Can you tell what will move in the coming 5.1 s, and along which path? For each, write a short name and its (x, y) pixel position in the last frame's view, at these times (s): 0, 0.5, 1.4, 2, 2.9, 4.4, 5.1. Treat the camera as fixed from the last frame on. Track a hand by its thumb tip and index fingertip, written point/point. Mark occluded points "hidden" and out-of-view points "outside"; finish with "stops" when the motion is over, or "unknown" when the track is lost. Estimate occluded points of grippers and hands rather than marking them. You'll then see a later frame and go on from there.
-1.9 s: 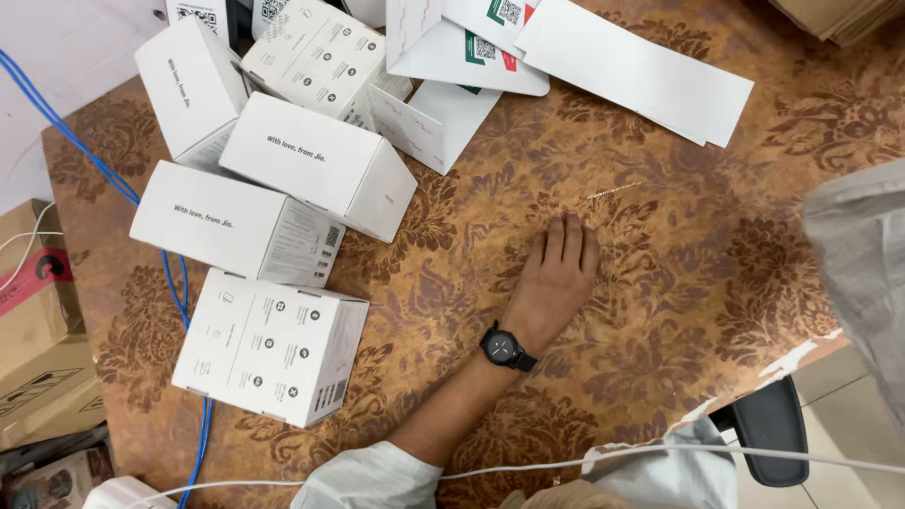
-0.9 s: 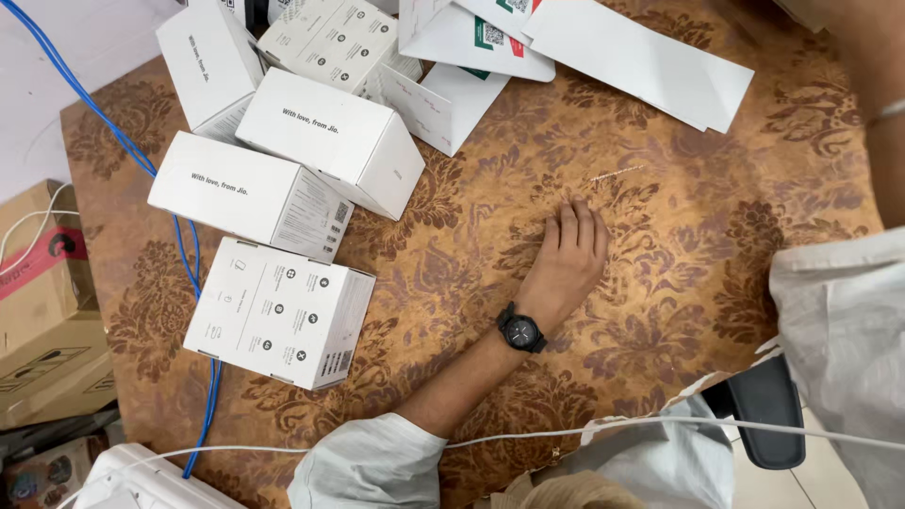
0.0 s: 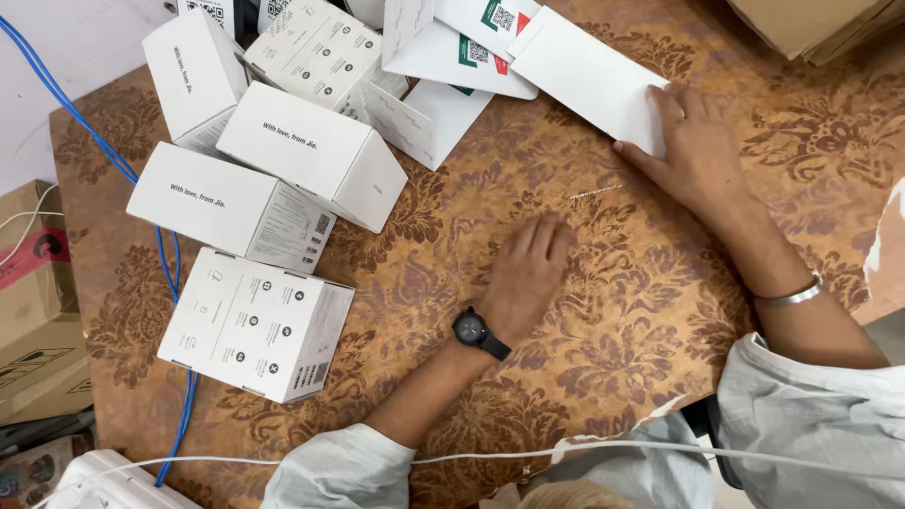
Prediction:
flat white rectangular card: (605, 88) (490, 194) (494, 207) (495, 208) (499, 210) (621, 120) (599, 71)
flat white rectangular card: (611, 99) (611, 99) (599, 87) (475, 202) (471, 223) (600, 131) (594, 76)
left hand: (552, 257)/(562, 222) (543, 224)/(510, 175) (522, 221)/(517, 176) (519, 233)/(498, 185) (559, 273)/(522, 207) (562, 241)/(515, 175) (553, 225)/(518, 171)
right hand: (620, 148)/(664, 86) (555, 241)/(545, 177) (628, 158)/(661, 99) (567, 229)/(541, 196) (576, 295)/(531, 224) (568, 258)/(552, 169) (568, 200)/(593, 91)

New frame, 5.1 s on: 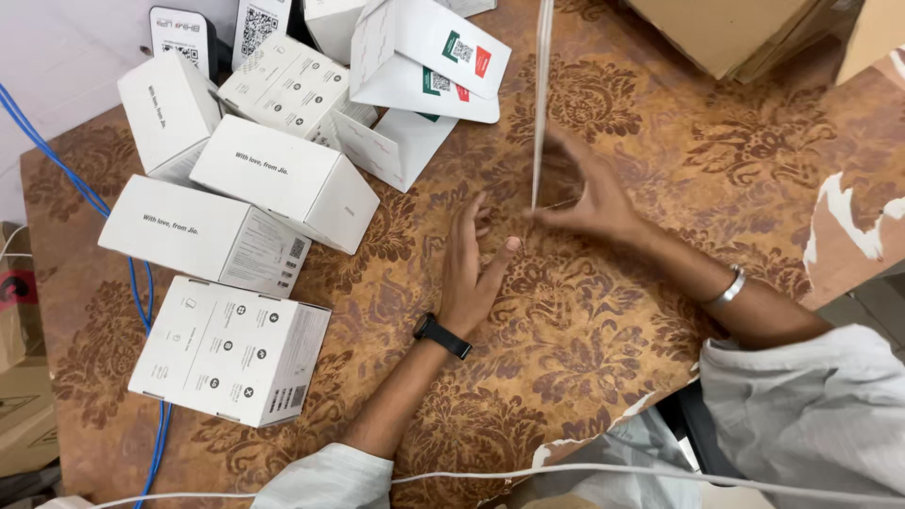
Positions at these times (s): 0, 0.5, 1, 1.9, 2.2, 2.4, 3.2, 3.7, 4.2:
bent white QR code stand: (409, 141) (409, 141) (409, 141) (386, 144) (385, 144) (393, 154) (499, 170) (462, 186) (458, 192)
left hand: (513, 243)/(479, 194) (516, 240)/(485, 197) (510, 238)/(480, 199) (451, 220)/(447, 211) (446, 220)/(443, 211) (445, 222)/(442, 212) (468, 231)/(429, 194) (486, 237)/(490, 242) (523, 263)/(505, 238)
right hand: (526, 218)/(540, 120) (630, 28)/outside (618, 25)/outside (396, 211)/(409, 162) (404, 203)/(417, 186) (399, 215)/(414, 196) (575, 152)/(569, 180) (477, 233)/(511, 123) (459, 249)/(492, 150)

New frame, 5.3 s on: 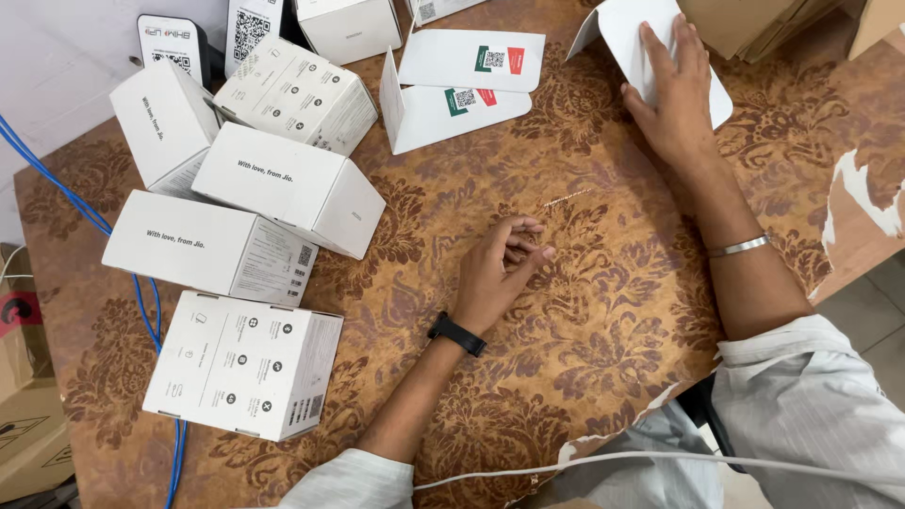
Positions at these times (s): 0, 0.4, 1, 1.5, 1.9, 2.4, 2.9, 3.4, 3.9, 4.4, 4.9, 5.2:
bent white QR code stand: (452, 112) (452, 112) (427, 131) (423, 157) (428, 160) (432, 155) (430, 165) (431, 166) (427, 170) (428, 169) (425, 166) (452, 129)
left hand: (549, 252)/(535, 225) (527, 231)/(514, 211) (476, 217)/(452, 204) (465, 218)/(439, 205) (465, 217)/(441, 206) (466, 219)/(443, 206) (467, 219)/(425, 198) (472, 219)/(440, 209) (474, 223)/(459, 200) (488, 248)/(481, 228) (496, 251)/(487, 231) (489, 245)/(482, 218)
right hand: (628, 92)/(650, 27) (537, 138)/(546, 76) (482, 192)/(496, 124) (470, 214)/(481, 158) (476, 214)/(494, 159) (493, 195)/(476, 164) (513, 149)/(517, 155) (520, 147)/(503, 158) (470, 213)/(484, 148) (472, 222)/(484, 139) (469, 224)/(481, 135) (484, 201)/(513, 115)

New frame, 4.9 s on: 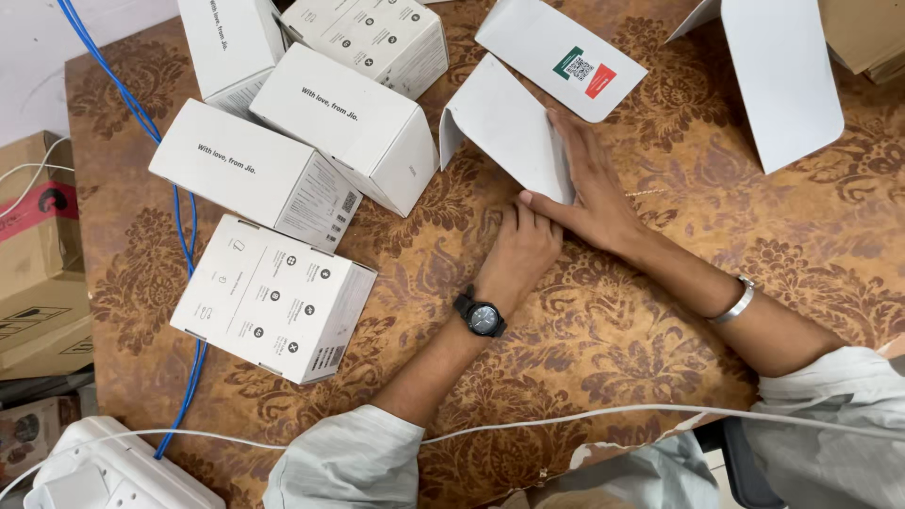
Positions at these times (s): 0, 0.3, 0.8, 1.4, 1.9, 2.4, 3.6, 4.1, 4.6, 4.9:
bent white QR code stand: (509, 130) (541, 93) (666, 57) (768, 50) (772, 50) (778, 66) stops
bent white QR code stand: (557, 55) (557, 55) (557, 55) (557, 55) (557, 55) (557, 55) (527, 53) (517, 88) (504, 92) (508, 91)
left hand: (541, 235)/(536, 213) (536, 227)/(535, 198) (532, 221)/(535, 194) (527, 222)/(537, 193) (525, 222)/(537, 193) (528, 222)/(538, 191) (539, 216)/(539, 188) (539, 220)/(541, 192) (544, 210)/(539, 192) (546, 214)/(534, 196)
right hand: (524, 201)/(557, 108) (543, 180)/(596, 91) (628, 132)/(733, 49) (732, 99)/(834, 28) (733, 109)/(814, 39) (605, 137)/(652, 67) (571, 109)/(585, 92) (627, 72)/(618, 110) (558, 120)/(588, 80) (540, 174)/(577, 81)

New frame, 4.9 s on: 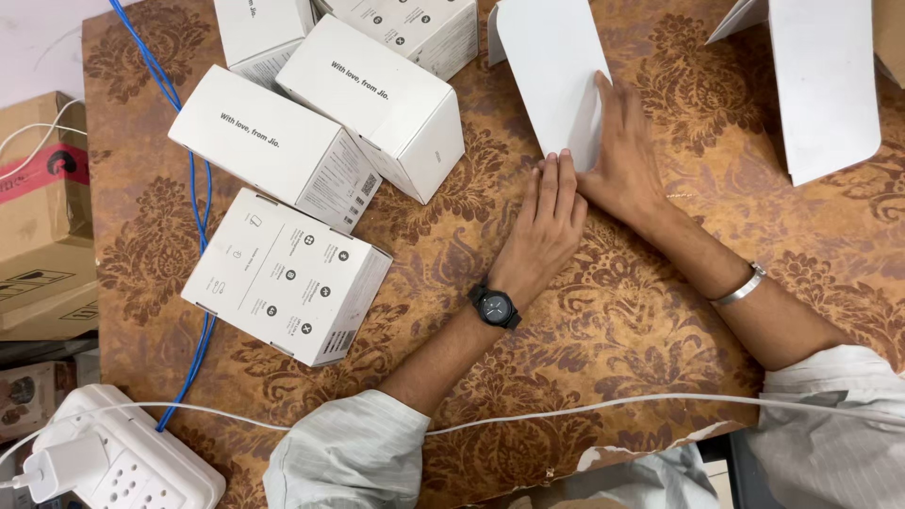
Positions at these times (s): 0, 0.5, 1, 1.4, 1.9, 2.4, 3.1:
bent white QR code stand: (554, 79) (566, 69) (558, 62) (558, 61) (562, 58) outside (805, 27)
left hand: (565, 212)/(555, 192) (560, 213)/(553, 189) (566, 211)/(560, 184) (563, 214)/(559, 185) (559, 216)/(558, 185) (543, 219)/(554, 188) (537, 226)/(557, 187)
right hand: (560, 169)/(607, 74) (564, 162)/(623, 68) (562, 164)/(615, 66) (562, 165)/(617, 66) (561, 162)/(621, 66) (589, 121)/(692, 16) (756, 128)/(881, 30)

